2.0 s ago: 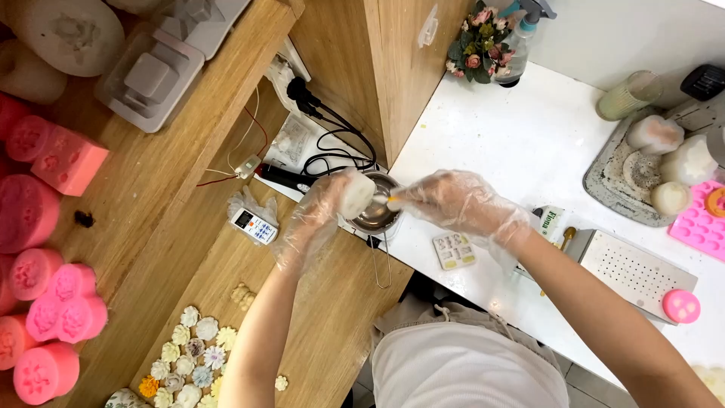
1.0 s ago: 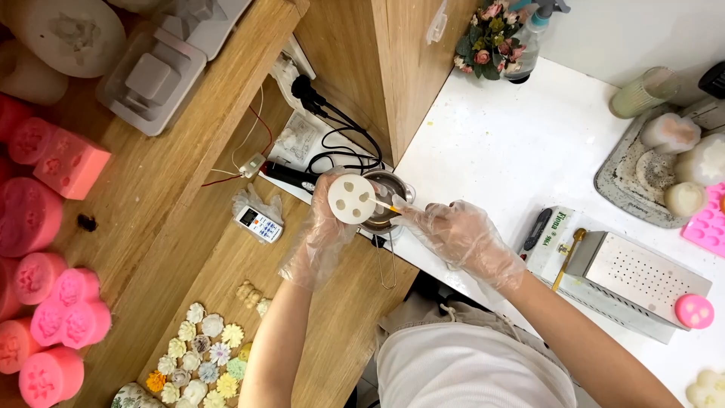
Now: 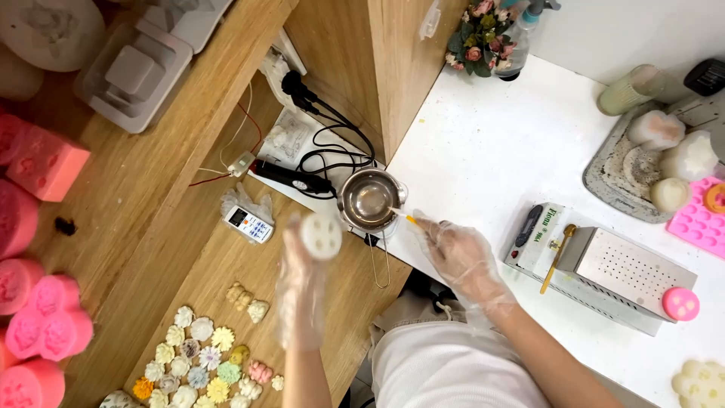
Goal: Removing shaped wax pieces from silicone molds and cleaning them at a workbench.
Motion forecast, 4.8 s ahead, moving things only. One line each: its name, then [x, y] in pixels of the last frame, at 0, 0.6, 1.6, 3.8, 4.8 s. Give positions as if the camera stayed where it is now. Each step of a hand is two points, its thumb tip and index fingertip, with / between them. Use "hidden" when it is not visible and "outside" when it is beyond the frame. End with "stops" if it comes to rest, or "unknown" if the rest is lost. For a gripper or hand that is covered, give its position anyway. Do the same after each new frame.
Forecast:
round white silicone mold: [321, 236] [373, 284] [384, 276] [161, 250] [34, 200]
yellow-handled palette knife: [411, 220] [388, 234] [394, 249] [166, 232] [447, 241]
left hand: [297, 226]/[328, 226] [351, 266]/[366, 261] [354, 262]/[373, 255] [306, 282]/[346, 275] [399, 329]/[414, 328]
right hand: [428, 238]/[418, 215] [407, 260]/[395, 229] [410, 262]/[410, 257] [169, 292]/[118, 209] [407, 239]/[390, 231]

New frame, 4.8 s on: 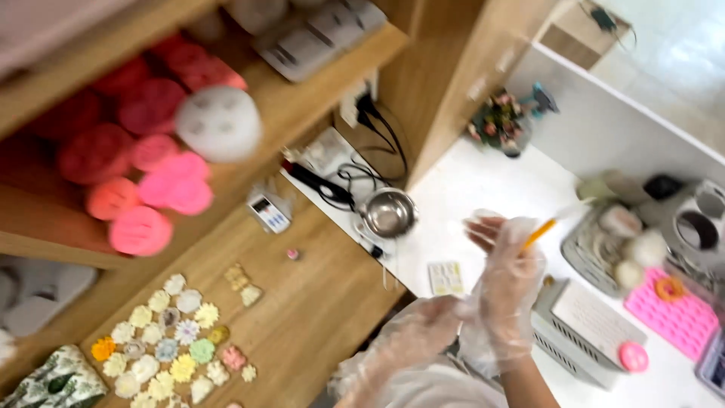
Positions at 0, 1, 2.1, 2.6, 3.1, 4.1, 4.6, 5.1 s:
yellow-handled palette knife: [542, 231] [715, 313] outside [717, 355] [601, 284] [446, 245] stops
square white silicone mold with yellow wax: [445, 279] [445, 279] [485, 275] [489, 282] [479, 268] [406, 241] stops
left hand: [465, 314]/[469, 322] outside [489, 294]/[469, 262] [494, 278]/[477, 275] [482, 259]/[475, 255] [398, 234]/[405, 223] [407, 235]/[412, 222] [407, 232]/[410, 220]
right hand: [513, 222]/[483, 223] [696, 312]/[680, 332] [714, 357]/[694, 356] [694, 344]/[669, 349] [609, 291]/[579, 294] [455, 261]/[445, 241] stops

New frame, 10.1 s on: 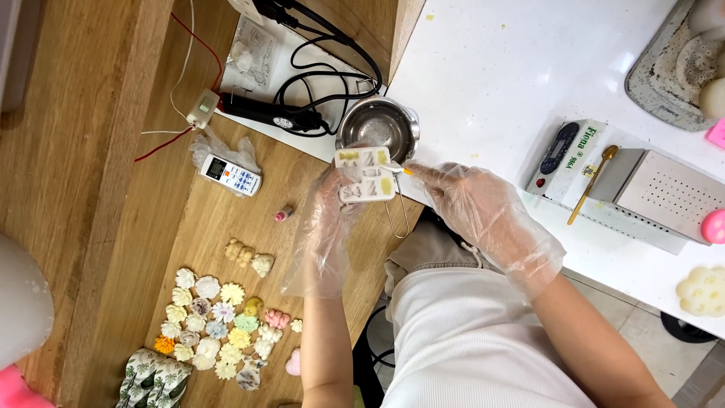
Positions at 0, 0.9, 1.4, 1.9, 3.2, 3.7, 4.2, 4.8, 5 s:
yellow-handled palette knife: [408, 171] [410, 170] [411, 173] [410, 172] [401, 158] [412, 153] [427, 166] stops
square white silicone mold with yellow wax: [365, 175] [364, 171] [364, 175] [364, 174] [363, 172] [357, 167] [349, 166] stops
left hand: [351, 171]/[365, 146] [346, 175]/[360, 147] [349, 175]/[366, 148] [347, 177]/[363, 149] [355, 175]/[364, 151] [355, 166]/[359, 143] [349, 163]/[353, 144] [343, 161]/[350, 143] [344, 159]/[346, 139]
right hand: [427, 184]/[408, 164] [433, 185]/[411, 162] [430, 185]/[411, 165] [429, 185]/[409, 165] [422, 170]/[402, 146] [422, 161]/[428, 153] [437, 170]/[450, 171] [437, 168]/[446, 165] [442, 167]/[451, 164]

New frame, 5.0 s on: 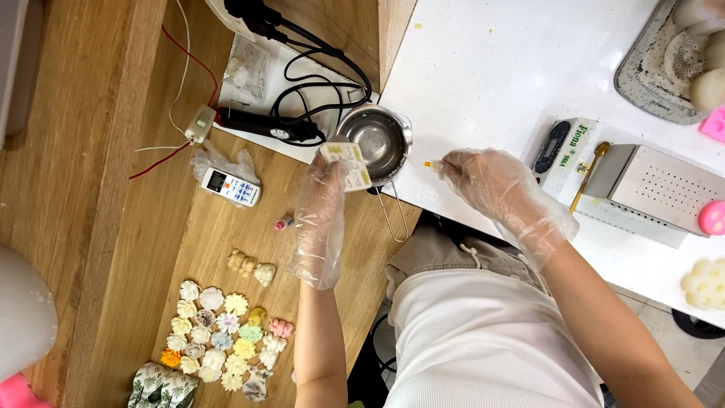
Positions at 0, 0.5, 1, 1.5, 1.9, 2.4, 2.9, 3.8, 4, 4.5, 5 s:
yellow-handled palette knife: [428, 164] [430, 162] [401, 155] [393, 165] [400, 160] [401, 160] [399, 170] [411, 151] [411, 162] [417, 170] [426, 162]
square white silicone mold with yellow wax: [346, 167] [349, 161] [357, 150] [357, 146] [357, 139] [352, 138] [352, 143] [360, 154] [359, 156] [352, 155] [352, 153]
left hand: [343, 162]/[345, 143] [351, 162]/[350, 137] [341, 139]/[352, 118] [343, 133]/[351, 113] [340, 128]/[350, 107] [331, 142]/[333, 128] [326, 150]/[338, 140] [330, 154]/[343, 151] [322, 145]/[340, 143] [355, 151]/[354, 149] [354, 148]/[354, 148]
right hand: [440, 166]/[449, 163] [442, 169]/[451, 165] [416, 167]/[411, 152] [431, 177]/[415, 158] [425, 174]/[411, 155] [417, 176]/[407, 153] [417, 189]/[407, 164] [426, 168]/[417, 145] [432, 181]/[417, 152] [439, 190]/[418, 162] [453, 184]/[437, 152]

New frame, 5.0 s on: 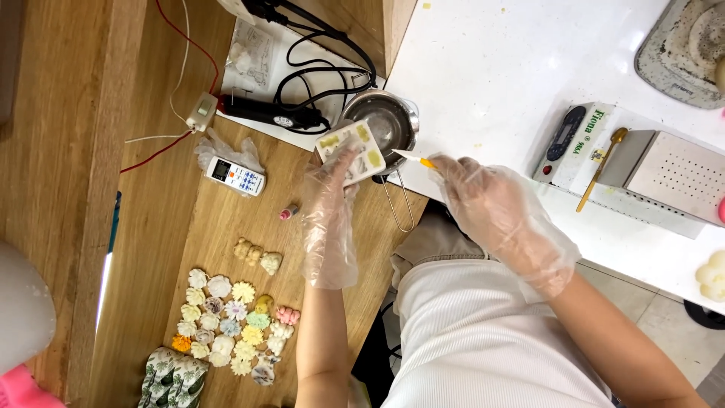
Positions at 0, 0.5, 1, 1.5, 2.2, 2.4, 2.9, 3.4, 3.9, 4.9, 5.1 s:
yellow-handled palette knife: [426, 162] [398, 160] [402, 168] [404, 168] [406, 165] [406, 162] [402, 166] [403, 151] [391, 161] [414, 154] [422, 156]
square white silicone mold with yellow wax: [351, 153] [343, 149] [346, 155] [355, 161] [359, 161] [360, 161] [353, 156] [349, 153] [350, 152] [342, 159] [321, 184]
left hand: [353, 148]/[353, 147] [347, 147]/[338, 140] [350, 149]/[340, 142] [355, 156]/[354, 152] [362, 156]/[357, 147] [366, 153]/[359, 146] [360, 148]/[351, 140] [353, 141]/[344, 132] [354, 140]/[349, 133] [344, 147]/[335, 138] [317, 175]/[312, 171]
right hand: [453, 184]/[437, 151] [426, 166]/[389, 147] [434, 178]/[394, 154] [436, 172]/[396, 152] [433, 173]/[399, 147] [433, 170]/[399, 147] [411, 180]/[401, 153] [405, 160]/[415, 155] [400, 176]/[391, 148] [414, 155]/[434, 175] [419, 160]/[433, 168]

